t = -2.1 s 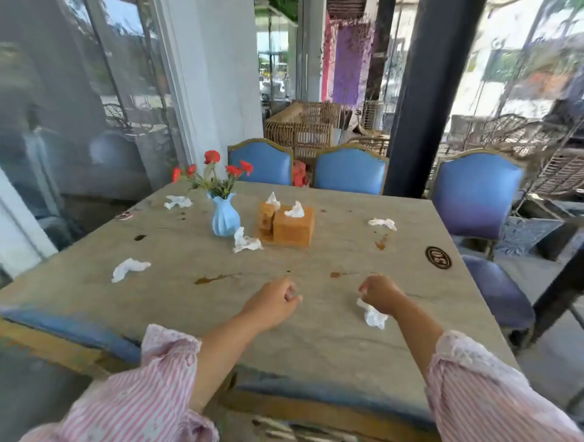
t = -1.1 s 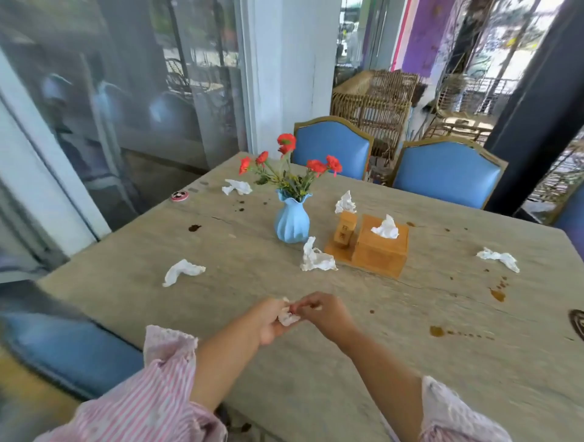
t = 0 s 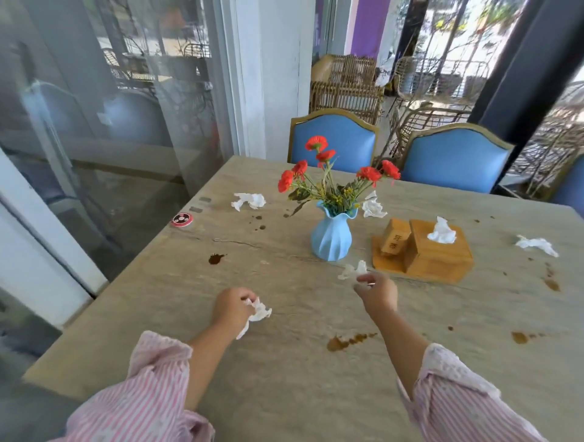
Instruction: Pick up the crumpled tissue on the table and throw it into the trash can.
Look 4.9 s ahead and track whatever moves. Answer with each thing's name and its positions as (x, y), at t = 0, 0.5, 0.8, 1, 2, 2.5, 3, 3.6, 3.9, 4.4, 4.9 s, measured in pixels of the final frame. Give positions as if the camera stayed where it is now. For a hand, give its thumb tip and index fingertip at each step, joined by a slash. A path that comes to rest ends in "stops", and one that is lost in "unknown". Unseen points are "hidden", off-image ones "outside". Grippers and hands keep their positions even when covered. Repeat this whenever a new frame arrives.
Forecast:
crumpled white tissue: (255, 314) (466, 338) outside outside outside outside outside hidden hidden hidden hidden
crumpled white tissue: (355, 272) (523, 348) outside outside outside outside outside hidden hidden hidden hidden
left hand: (249, 307)/(256, 302) (457, 327)/(457, 310) outside outside outside outside outside/(583, 415) outside outside outside unknown
right hand: (359, 287)/(359, 280) (521, 343)/(553, 358) outside outside outside outside outside outside outside outside outside

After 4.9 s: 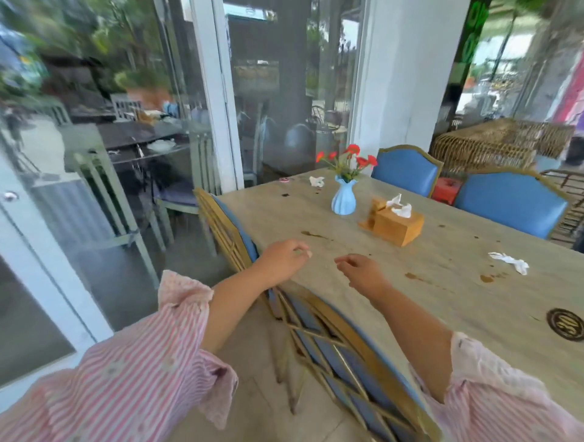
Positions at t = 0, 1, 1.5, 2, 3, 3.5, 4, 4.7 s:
crumpled white tissue: (317, 181) (317, 181) (317, 181) (310, 174) (290, 181) (275, 178) (308, 220) (442, 307)
left hand: (312, 249)/(310, 247) (251, 180)/(253, 180) (276, 177)/(280, 177) (308, 180)/(313, 176) (289, 181)/(292, 180) (275, 180)/(280, 180) (310, 213)/(317, 215) (446, 297)/(451, 296)
right hand: (339, 262)/(335, 262) (267, 189)/(270, 190) (304, 182)/(310, 180) (335, 190)/(343, 186) (295, 183)/(299, 179) (278, 176)/(282, 174) (316, 213)/(314, 211) (500, 342)/(500, 345)

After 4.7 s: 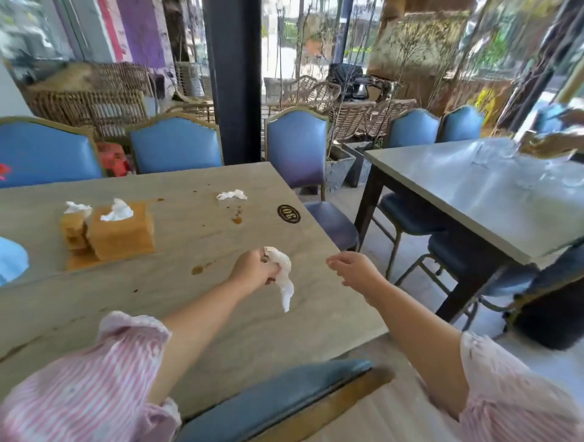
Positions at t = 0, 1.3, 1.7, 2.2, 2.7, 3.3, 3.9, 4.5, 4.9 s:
crumpled white tissue: (281, 274) (344, 246) (334, 268) hidden hidden hidden hidden hidden hidden
crumpled white tissue: (232, 195) (232, 195) (232, 195) (232, 195) (232, 195) (224, 198) (161, 180) (159, 182) (169, 178)
crumpled white tissue: (78, 209) (78, 209) (78, 209) (78, 209) (78, 209) (78, 209) (78, 209) (78, 209) (144, 171)
left hand: (276, 264)/(278, 260) (337, 247)/(335, 250) (332, 272)/(331, 274) (339, 241)/(331, 244) (308, 195)/(302, 196) (225, 200)/(218, 200) (142, 190)/(118, 189) (102, 200)/(78, 209) (146, 175)/(144, 175)
right hand: (329, 261)/(326, 262) (355, 223)/(350, 223) (335, 236)/(329, 231) (334, 218)/(326, 216) (293, 186)/(284, 185) (228, 193)/(219, 195) (166, 176)/(159, 179) (164, 178)/(158, 177) (173, 175)/(168, 175)

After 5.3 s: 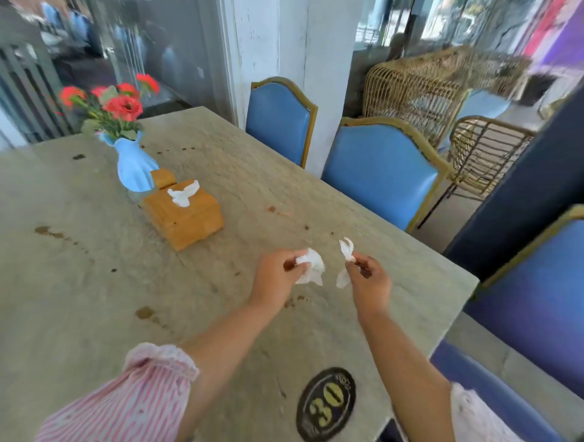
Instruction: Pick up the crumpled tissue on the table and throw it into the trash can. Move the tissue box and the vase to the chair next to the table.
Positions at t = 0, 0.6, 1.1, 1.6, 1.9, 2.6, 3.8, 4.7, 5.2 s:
crumpled white tissue: (346, 260) outside outside hidden hidden hidden hidden hidden hidden
crumpled white tissue: (310, 267) outside outside hidden hidden hidden hidden hidden hidden
wooden tissue box: (182, 212) (182, 212) (182, 212) (182, 212) (182, 212) (182, 212) (182, 212) (182, 212) (171, 195)
left hand: (309, 262)/(306, 248) outside outside outside outside outside outside (134, 215)/(155, 205) (134, 214)/(155, 204)
right hand: (349, 260)/(349, 255) outside outside outside outside outside (38, 267)/(54, 266) (172, 205)/(200, 227) (163, 187)/(188, 197)

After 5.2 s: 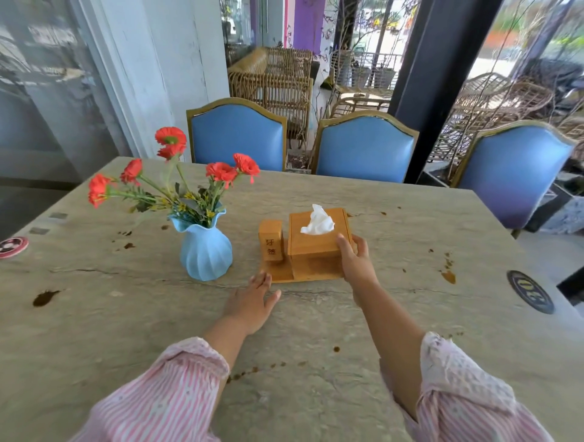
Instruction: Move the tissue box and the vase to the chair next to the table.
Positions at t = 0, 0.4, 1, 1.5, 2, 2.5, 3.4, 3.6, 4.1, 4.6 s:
wooden tissue box: (308, 245) (321, 268) outside outside outside outside (506, 256) (510, 254) (529, 256) (529, 256)
left hand: (278, 291)/(269, 272) (281, 291)/(281, 286) outside/(541, 393) outside outside (567, 272)/(551, 274) (501, 268)/(485, 264) (502, 269)/(485, 264) outside/(562, 271) outside
right hand: (342, 232)/(347, 232) (373, 248)/(379, 239) outside outside outside outside (537, 248)/(528, 251) (539, 249)/(530, 253) outside outside

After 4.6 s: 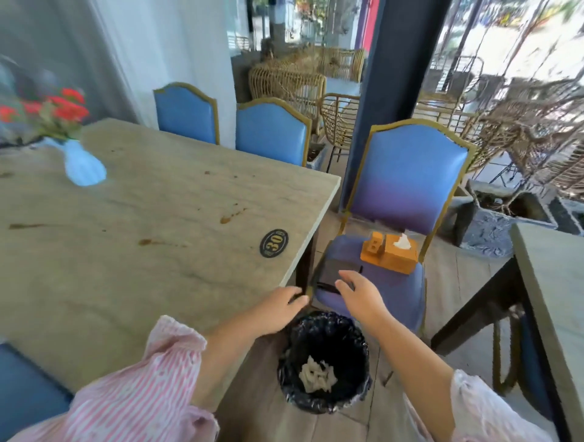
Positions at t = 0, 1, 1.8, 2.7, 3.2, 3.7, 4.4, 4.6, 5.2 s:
blue vase with red flowers: (82, 164) (82, 164) (82, 164) (81, 164) (85, 167) (47, 169) (54, 252) (111, 278) (298, 296)
left hand: (308, 295)/(303, 287) outside outside (71, 179)/(70, 163) (83, 170)/(80, 160) (37, 171)/(47, 154) (16, 271)/(52, 228) (82, 302)/(113, 253) (304, 318)/(301, 270)
right hand: (337, 279)/(339, 268) (21, 314)/(44, 297) outside/(9, 217) (95, 197)/(113, 189) (98, 197)/(115, 188) (75, 192)/(97, 189) (87, 305)/(118, 295) (139, 336)/(161, 325) (350, 330)/(355, 323)

